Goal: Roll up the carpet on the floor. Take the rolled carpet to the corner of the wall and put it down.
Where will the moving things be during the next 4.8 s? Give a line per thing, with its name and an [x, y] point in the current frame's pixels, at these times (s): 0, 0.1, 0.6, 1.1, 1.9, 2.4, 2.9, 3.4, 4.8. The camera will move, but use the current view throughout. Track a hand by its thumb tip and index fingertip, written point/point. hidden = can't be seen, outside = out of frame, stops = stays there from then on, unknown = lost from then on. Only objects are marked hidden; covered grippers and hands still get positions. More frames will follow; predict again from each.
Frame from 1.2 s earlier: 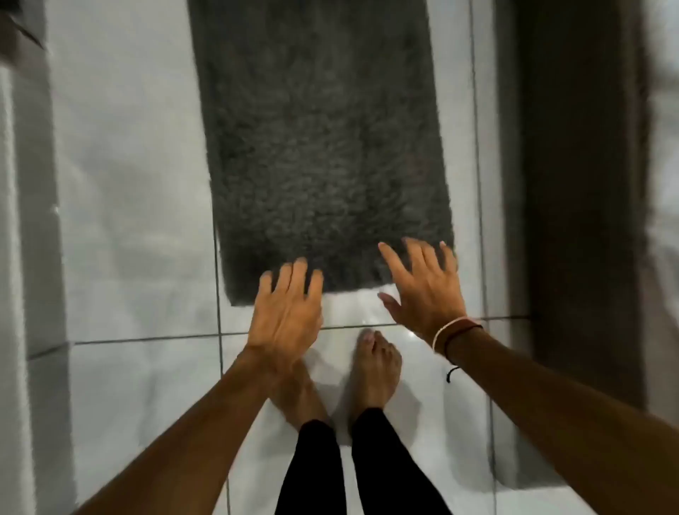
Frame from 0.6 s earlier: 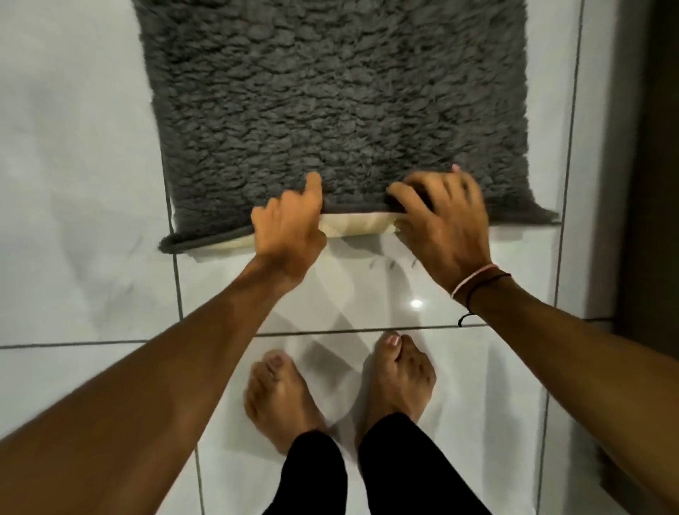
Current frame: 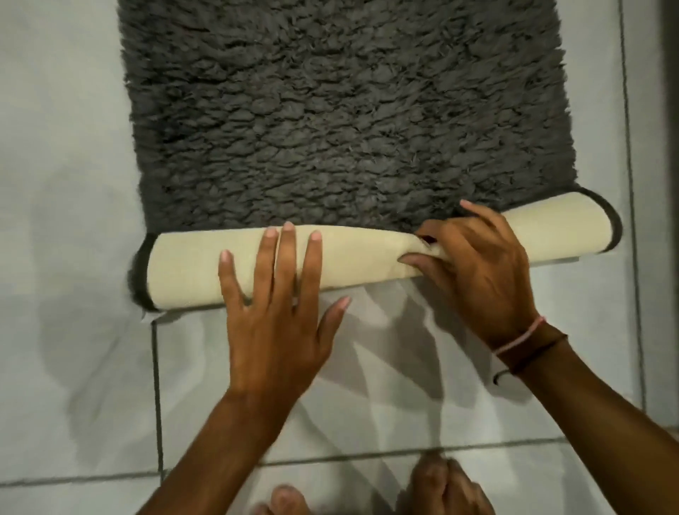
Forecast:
dark gray shaggy carpet with cream backing: [352, 149] [353, 137] [335, 25] outside outside [309, 140] [316, 100] outside hidden
left hand: [337, 291]/[303, 237] [330, 250]/[297, 201] [309, 60]/[276, 32] [311, 17]/outside outside [259, 236]/[283, 172] [308, 221]/[256, 86] [298, 85]/outside unknown
right hand: [410, 243]/[427, 227] [404, 217]/[421, 202] [365, 182]/[408, 109] [373, 130]/[421, 22] outside [389, 245]/[383, 176] [372, 162]/[382, 94] [383, 28]/outside unknown

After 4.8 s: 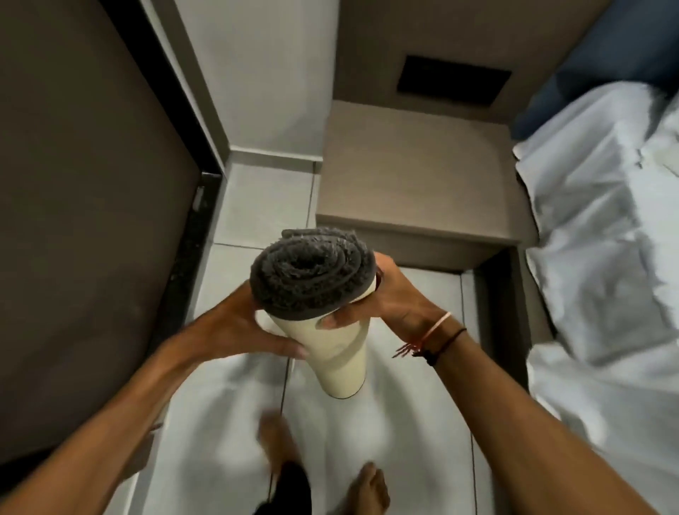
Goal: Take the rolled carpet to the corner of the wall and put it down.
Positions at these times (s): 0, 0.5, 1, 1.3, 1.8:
dark gray shaggy carpet with cream backing: [324, 308] [235, 131] [230, 100] [222, 90] [218, 92]
left hand: [306, 356]/[319, 289] [241, 138]/[225, 111] [239, 103]/[215, 98] [232, 93]/[205, 89] [227, 91]/[204, 99]
right hand: [334, 330]/[327, 274] [250, 138]/[263, 109] [237, 95]/[244, 75] [230, 83]/[238, 71] [221, 69]/[240, 74]

